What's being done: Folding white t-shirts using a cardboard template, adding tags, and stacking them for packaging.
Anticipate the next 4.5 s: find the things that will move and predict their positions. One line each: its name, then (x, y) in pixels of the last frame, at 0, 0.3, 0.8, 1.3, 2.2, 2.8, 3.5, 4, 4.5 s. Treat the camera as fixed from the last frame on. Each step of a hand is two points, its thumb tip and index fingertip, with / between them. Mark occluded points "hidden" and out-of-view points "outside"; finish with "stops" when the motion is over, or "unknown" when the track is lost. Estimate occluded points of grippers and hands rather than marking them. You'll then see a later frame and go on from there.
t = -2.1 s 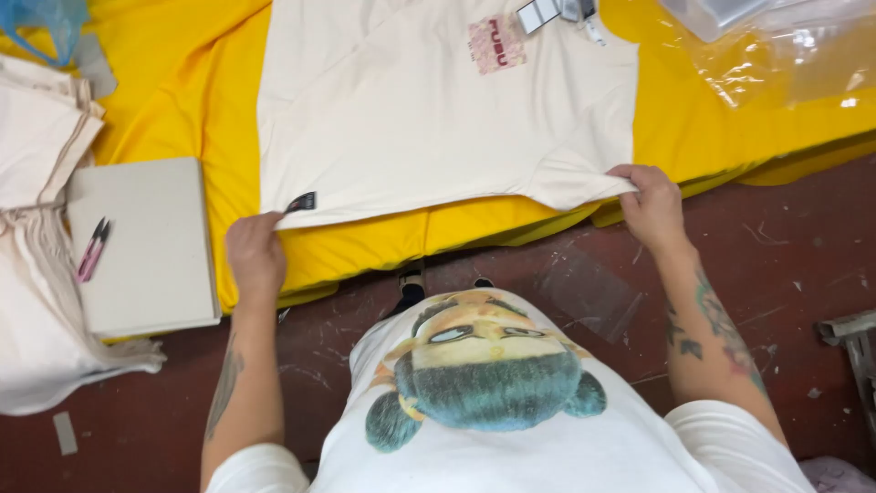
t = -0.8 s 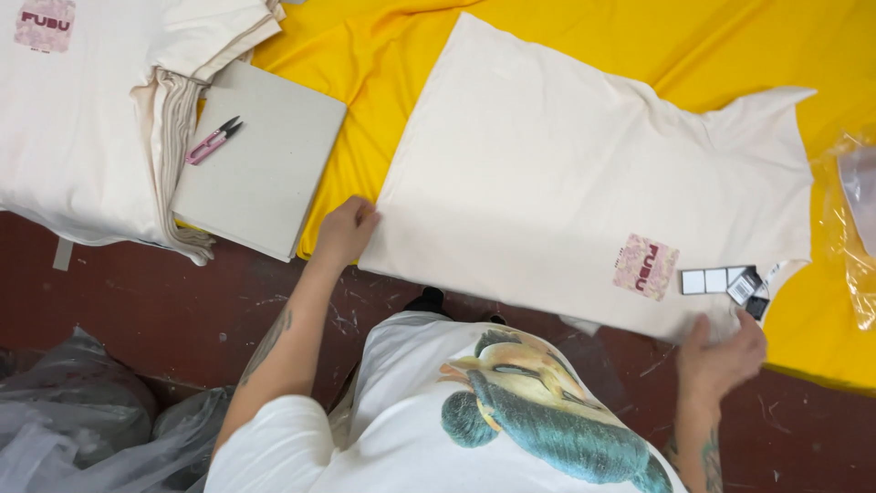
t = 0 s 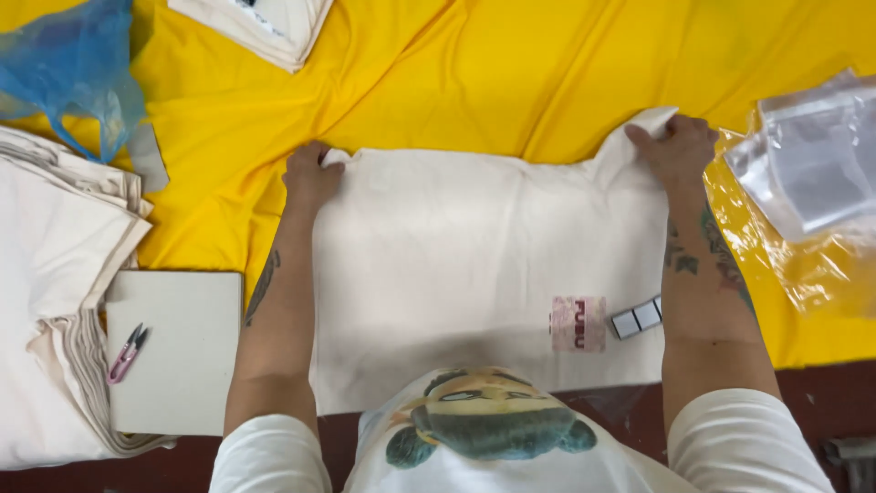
cream FUBU t-shirt: (506, 267) (519, 250) (519, 256) (516, 270) (519, 273) (551, 274) (558, 282) stops
left hand: (338, 165)/(329, 155) (323, 157)/(310, 139) (320, 194)/(324, 191) (329, 220)/(331, 211) (530, 234)/(541, 224) (696, 330)/(702, 282) (670, 354)/(688, 348) (670, 376)/(667, 372) (672, 374)/(673, 368)
right hand: (629, 127)/(663, 138) (670, 101)/(698, 116) (564, 203)/(569, 191) (575, 218)/(562, 208) (766, 346)/(782, 351) (727, 378)/(728, 370) (703, 397)/(715, 374) (690, 404)/(692, 401) (703, 394)/(703, 384)

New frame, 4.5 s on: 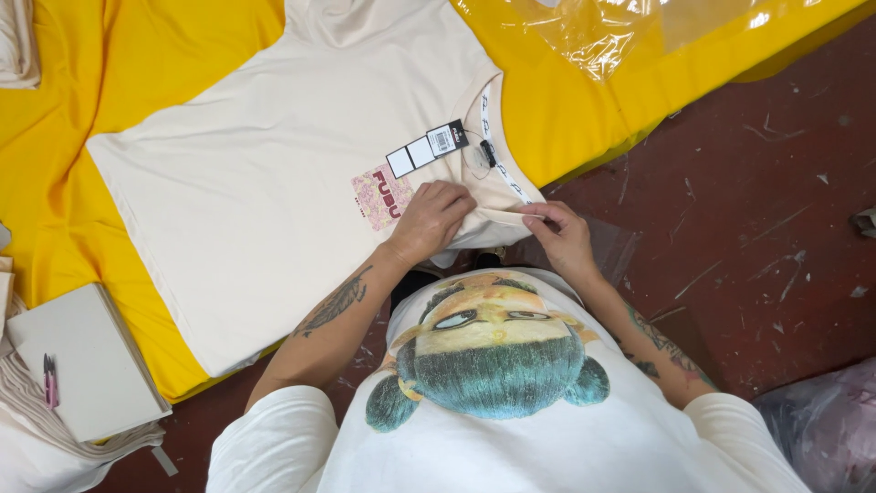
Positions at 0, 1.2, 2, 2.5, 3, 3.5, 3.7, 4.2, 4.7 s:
cream FUBU t-shirt: (308, 171) (314, 166) (319, 175) (303, 188) (256, 272) (209, 286) (230, 270) (225, 274) (212, 285)
left hand: (469, 211)/(474, 205) (480, 131)/(491, 103) (296, 28)/(280, 0) (208, 326)/(186, 329) (203, 366)/(207, 367) (201, 391)/(199, 381) (234, 398)/(224, 391) (263, 415)/(253, 403) (273, 404)/(278, 407)
right hand: (525, 219)/(522, 209) (536, 183)/(543, 164) (457, 103)/(457, 79) (451, 106)/(440, 81) (174, 248)/(152, 242) (131, 234)/(106, 216) (138, 203)/(112, 189) (123, 204)/(101, 193) (235, 371)/(220, 364)

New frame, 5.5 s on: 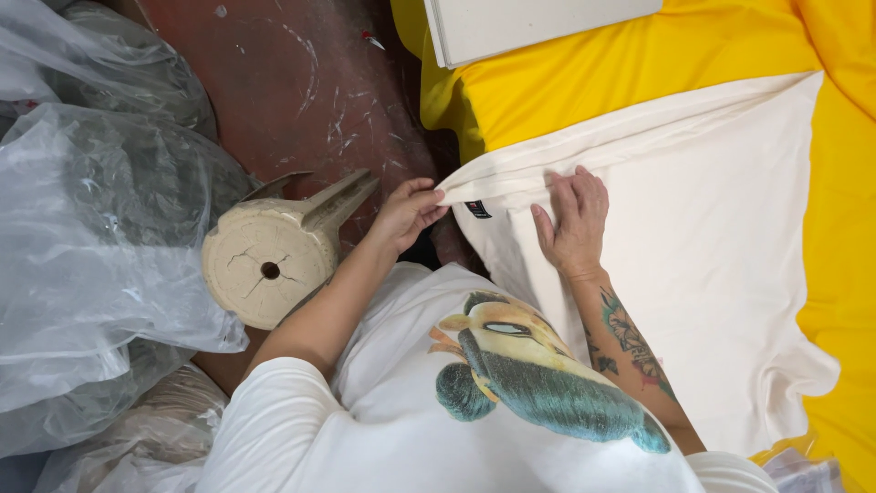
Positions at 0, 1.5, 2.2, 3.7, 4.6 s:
cream FUBU t-shirt: (664, 267) (655, 243) (654, 247) (665, 242) (668, 250)
left hand: (443, 191)/(433, 182) (425, 181)/(441, 182) (429, 170)/(445, 170) (446, 174)/(448, 174) (454, 188)/(457, 186)
right hand: (531, 203)/(551, 177) (785, 90)/(790, 84) (790, 101)/(787, 119) (781, 68)/(809, 84) (854, 121)/(866, 121)

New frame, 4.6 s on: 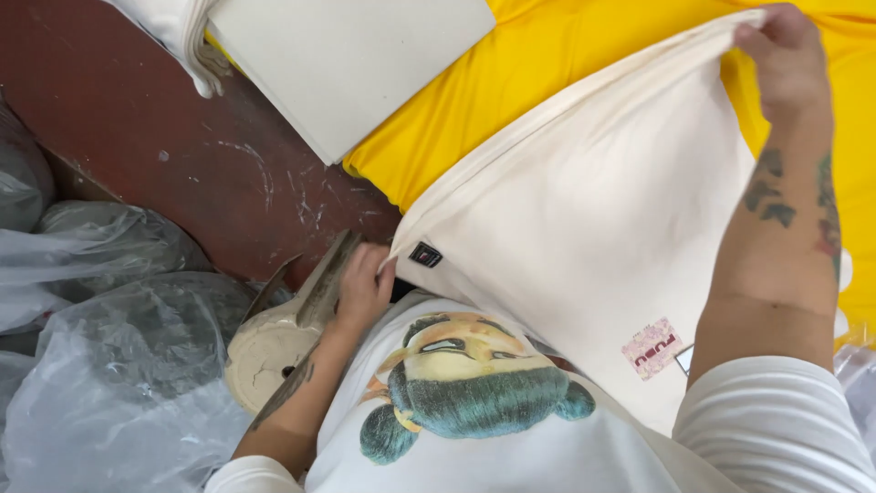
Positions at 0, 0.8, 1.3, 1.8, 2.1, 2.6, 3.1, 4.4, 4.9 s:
cream FUBU t-shirt: (609, 233) (626, 260) (638, 253) (626, 249) (620, 247) (621, 253) (629, 256) (598, 242) (605, 232)
left hand: (389, 261)/(393, 257) (423, 314)/(428, 312) (415, 288)/(425, 279) (414, 269)/(425, 260) (406, 266)/(415, 254) (411, 264)/(415, 254) (410, 287)/(414, 277) (359, 305)/(368, 306) (465, 151)/(470, 129)
right hand: (738, 27)/(748, 24) (642, 280)/(682, 259) (668, 366)/(705, 346) (656, 366)/(696, 350) (659, 357)/(697, 343) (635, 322)/(680, 309) (626, 294)/(670, 275) outside/(647, 1) (764, 242)/(785, 238)

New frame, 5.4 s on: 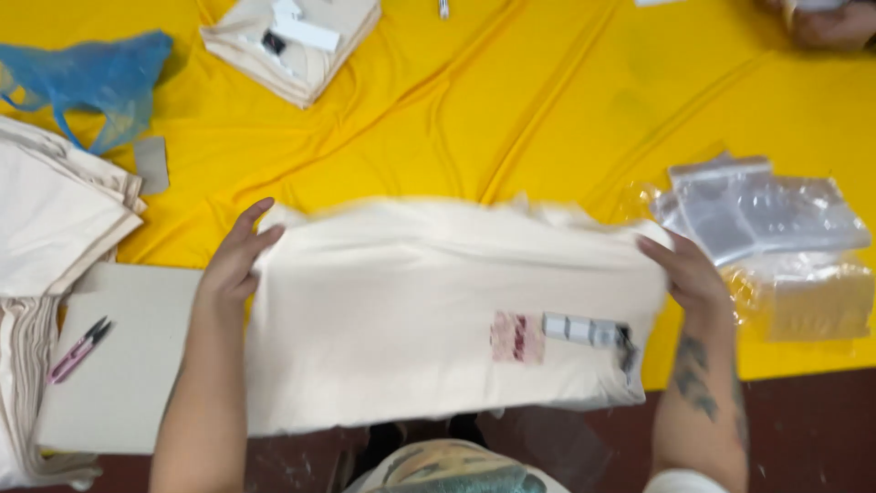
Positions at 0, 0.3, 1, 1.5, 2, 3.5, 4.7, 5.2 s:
cream FUBU t-shirt: (452, 308) (487, 274) (437, 225) (436, 237) (454, 268) (417, 280) (405, 258) (425, 260)
left hand: (280, 227)/(273, 203) (193, 126)/(165, 78) (189, 270)/(178, 237) (245, 381)/(235, 342) (270, 419)/(237, 381) (194, 375)/(171, 354) (314, 189)/(319, 191) (326, 169)/(331, 156)
right hand: (639, 241)/(630, 232) (830, 108)/(818, 105) (694, 278)/(693, 261) (625, 360)/(633, 342) (606, 387)/(618, 369) (439, 371)/(437, 356) (320, 228)/(319, 228) (364, 217)/(366, 219)

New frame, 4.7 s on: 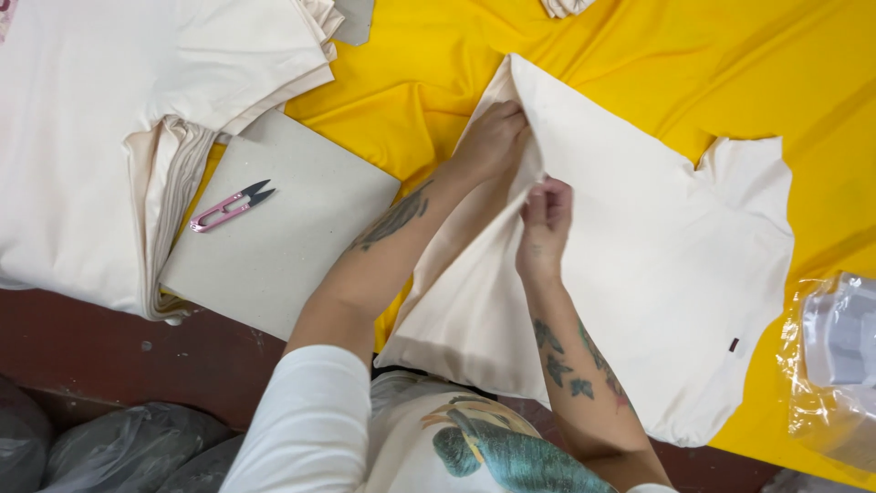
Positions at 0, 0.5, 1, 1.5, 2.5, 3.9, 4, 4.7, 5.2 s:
cream FUBU t-shirt: (602, 260) (616, 267) (604, 267) (578, 258) (588, 261) (599, 256) stops
pink thread snips: (230, 207) (230, 207) (230, 207) (230, 207) (258, 145) outside stops
grey cardboard template sheet: (278, 222) (278, 222) (278, 222) (278, 222) (278, 222) (303, 242) (312, 241) (558, 273) (701, 332)
left hand: (530, 129)/(530, 131) (540, 103)/(552, 91) (499, 106)/(507, 102) (403, 366)/(399, 346) (248, 175)/(254, 165) (238, 213)/(206, 210) (236, 209)/(211, 204) (588, 231)/(588, 214) (740, 299)/(740, 286)
right hand: (540, 191)/(541, 191) (604, 208)/(605, 211) (560, 189)/(556, 188) (520, 72)/(528, 56) (446, 238)/(441, 235) (379, 263)/(400, 218) (384, 258)/(394, 217) (715, 440)/(751, 452) (724, 440)/(738, 444)

